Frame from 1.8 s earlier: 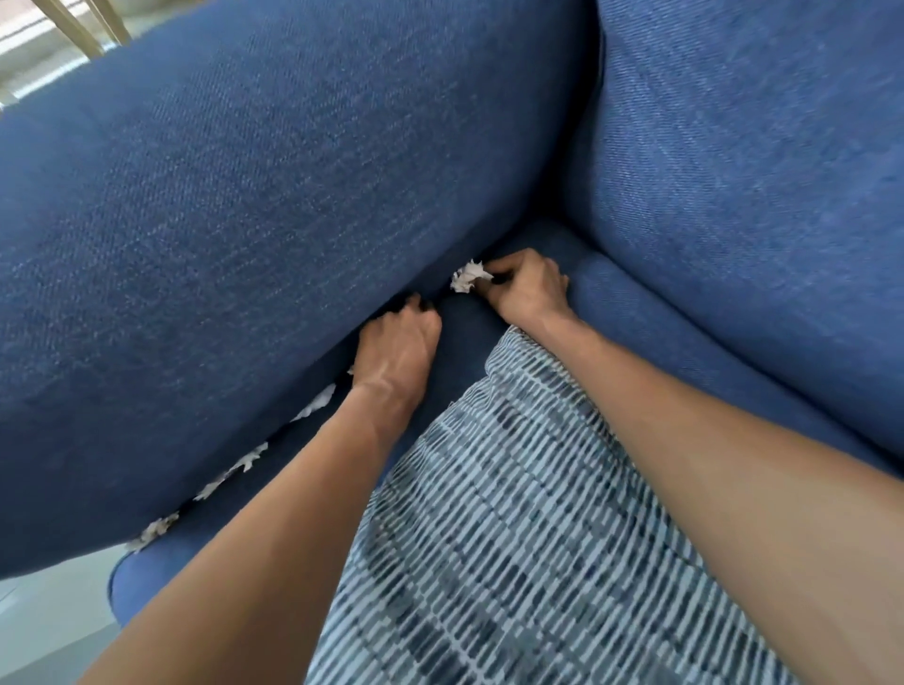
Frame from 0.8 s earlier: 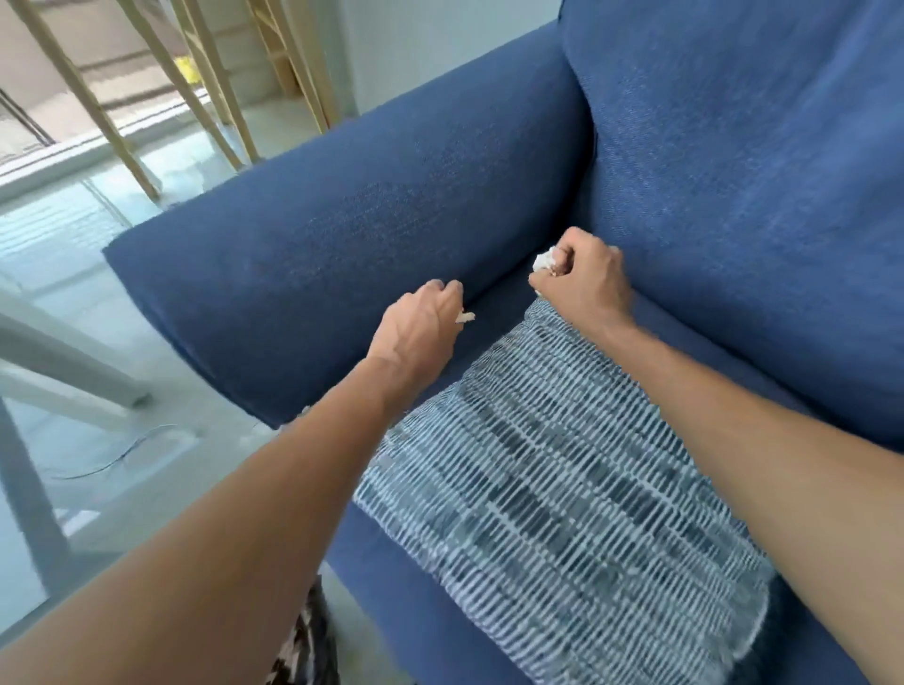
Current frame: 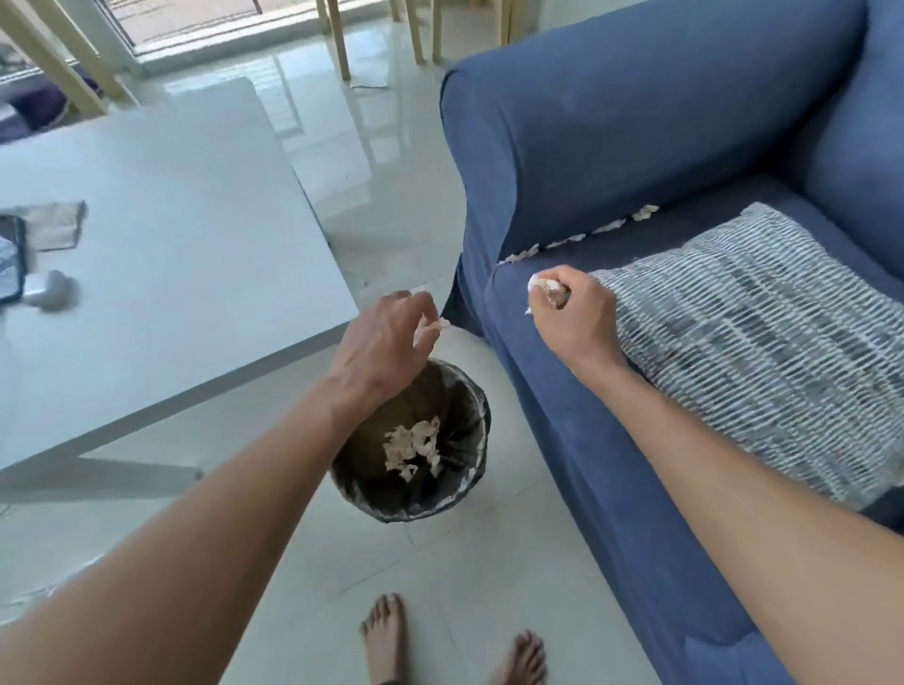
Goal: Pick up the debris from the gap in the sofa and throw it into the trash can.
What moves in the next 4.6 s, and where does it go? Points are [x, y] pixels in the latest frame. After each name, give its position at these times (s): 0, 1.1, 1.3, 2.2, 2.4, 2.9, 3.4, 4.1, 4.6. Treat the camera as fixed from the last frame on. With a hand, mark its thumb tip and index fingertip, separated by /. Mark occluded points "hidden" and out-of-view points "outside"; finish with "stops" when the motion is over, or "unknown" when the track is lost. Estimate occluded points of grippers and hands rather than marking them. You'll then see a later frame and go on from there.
crumpled beige tissue scrap: [545, 288] [389, 462] hidden hidden hidden hidden hidden hidden hidden
crumpled beige tissue scrap: [429, 328] [325, 446] [328, 444] hidden hidden hidden hidden hidden hidden
left hand: [442, 321]/[434, 320] [328, 449]/[321, 436] [330, 449]/[323, 436] [379, 454]/[384, 455] [397, 448]/[400, 449] [564, 300]/[538, 262] [633, 221]/[627, 214] [624, 222]/[604, 233] [627, 215]/[594, 236]
right hand: [541, 284]/[535, 288] [401, 453]/[402, 439] [411, 452]/[408, 444] [466, 460]/[459, 453] [479, 442]/[473, 438] [656, 278]/[650, 259] [733, 204]/[729, 202] [640, 209]/[654, 214] [650, 214]/[655, 216]

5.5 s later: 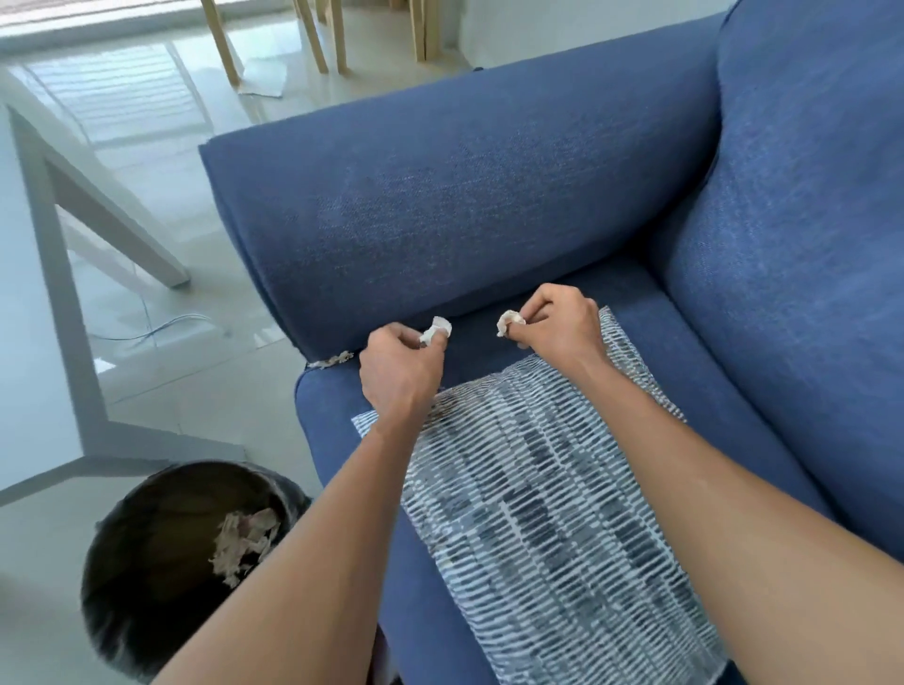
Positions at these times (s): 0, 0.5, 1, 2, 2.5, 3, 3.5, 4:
crumpled beige tissue scrap: [508, 322] [341, 407] [199, 535] hidden hidden hidden hidden hidden
white paper scrap: [436, 331] [280, 407] [141, 531] [176, 574] [244, 543] stops
left hand: [442, 318]/[429, 343] [242, 428]/[226, 449] [40, 586]/[33, 601] [52, 646]/[43, 654] [118, 646]/[129, 633] [132, 586]/[143, 580] [277, 429]/[272, 418] [336, 378]/[326, 375]
right hand: [505, 329]/[524, 325] [337, 405]/[348, 403] [204, 543]/[202, 531] [182, 616]/[180, 605] [217, 606]/[220, 586] [250, 536]/[258, 517] [373, 366]/[374, 365] [395, 349]/[418, 350]

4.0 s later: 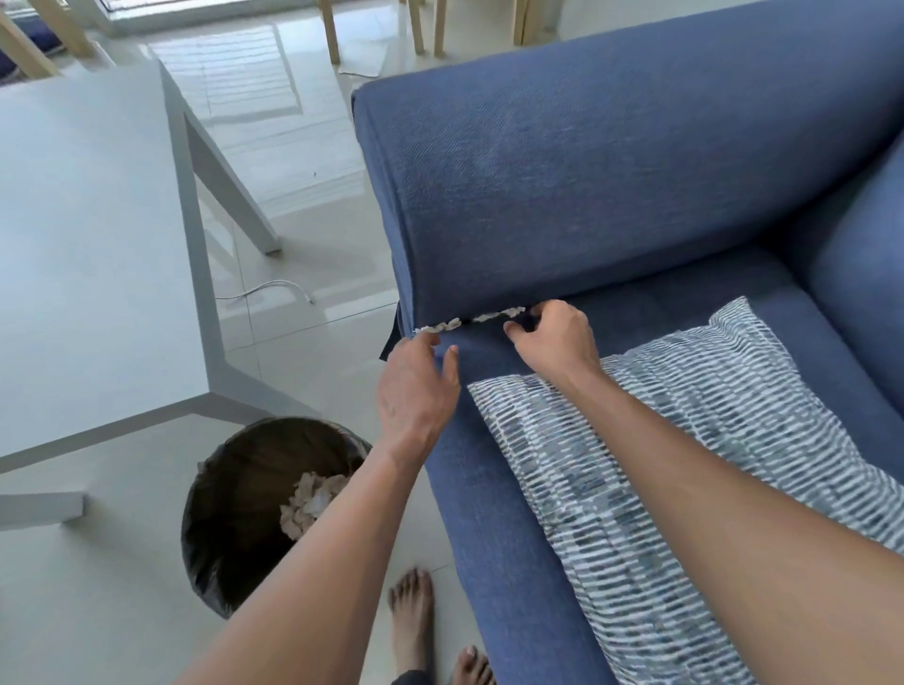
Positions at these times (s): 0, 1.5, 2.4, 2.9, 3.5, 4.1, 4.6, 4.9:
twisted beige tissue scrap: [500, 314] [554, 311] [455, 339] [318, 472] [283, 550] hidden hidden hidden
crumpled beige tissue scrap: [439, 326] [438, 327] [311, 388] [188, 515] [184, 555] [202, 557] hidden hidden
left hand: [453, 343]/[438, 340] [440, 323]/[427, 332] [311, 375]/[307, 388] [198, 506]/[188, 496] [192, 549]/[187, 540] [210, 548]/[206, 544] [234, 536]/[233, 527] [221, 513]/[221, 497]
right hand: [509, 321]/[529, 325] [563, 306]/[555, 296] [434, 325]/[457, 367] [320, 476]/[307, 477] [288, 568]/[288, 518] [321, 524]/[314, 504] [338, 514]/[327, 493] [349, 489]/[358, 468]

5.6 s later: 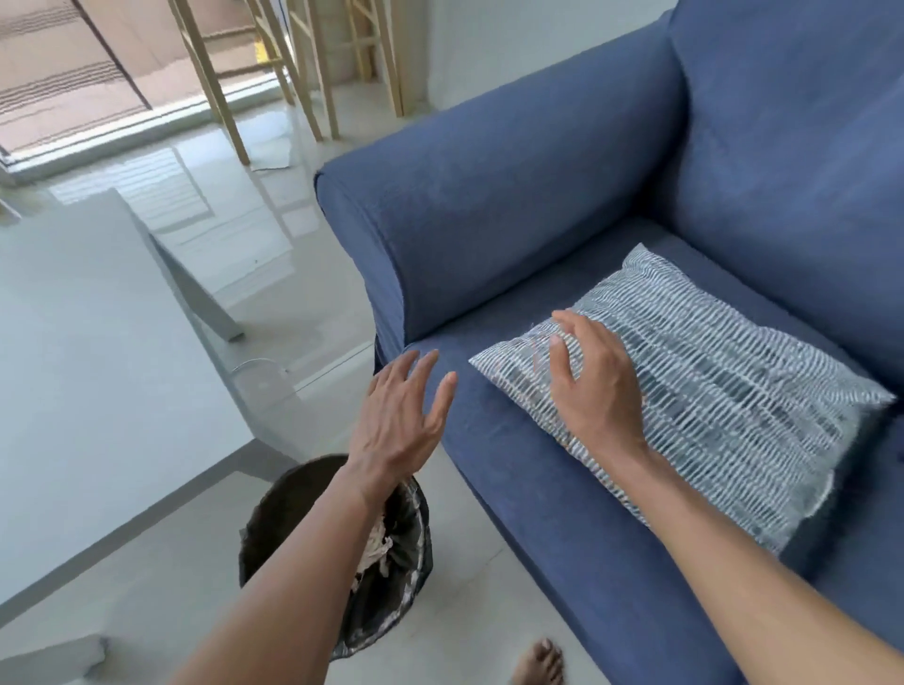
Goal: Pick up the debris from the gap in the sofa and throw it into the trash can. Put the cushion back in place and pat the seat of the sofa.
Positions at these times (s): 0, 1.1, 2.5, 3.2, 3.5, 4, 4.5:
blue and white striped cushion: [692, 388] [622, 421] [861, 222] [870, 208] stops
left hand: [453, 375]/[435, 351] [710, 315]/[630, 273] [834, 173]/[777, 133] [686, 328]/[674, 281] [652, 357]/[650, 317] stops
right hand: [559, 339]/[558, 316] [777, 372]/[848, 390] outside [736, 347]/[822, 338] [688, 381]/[741, 375] stops

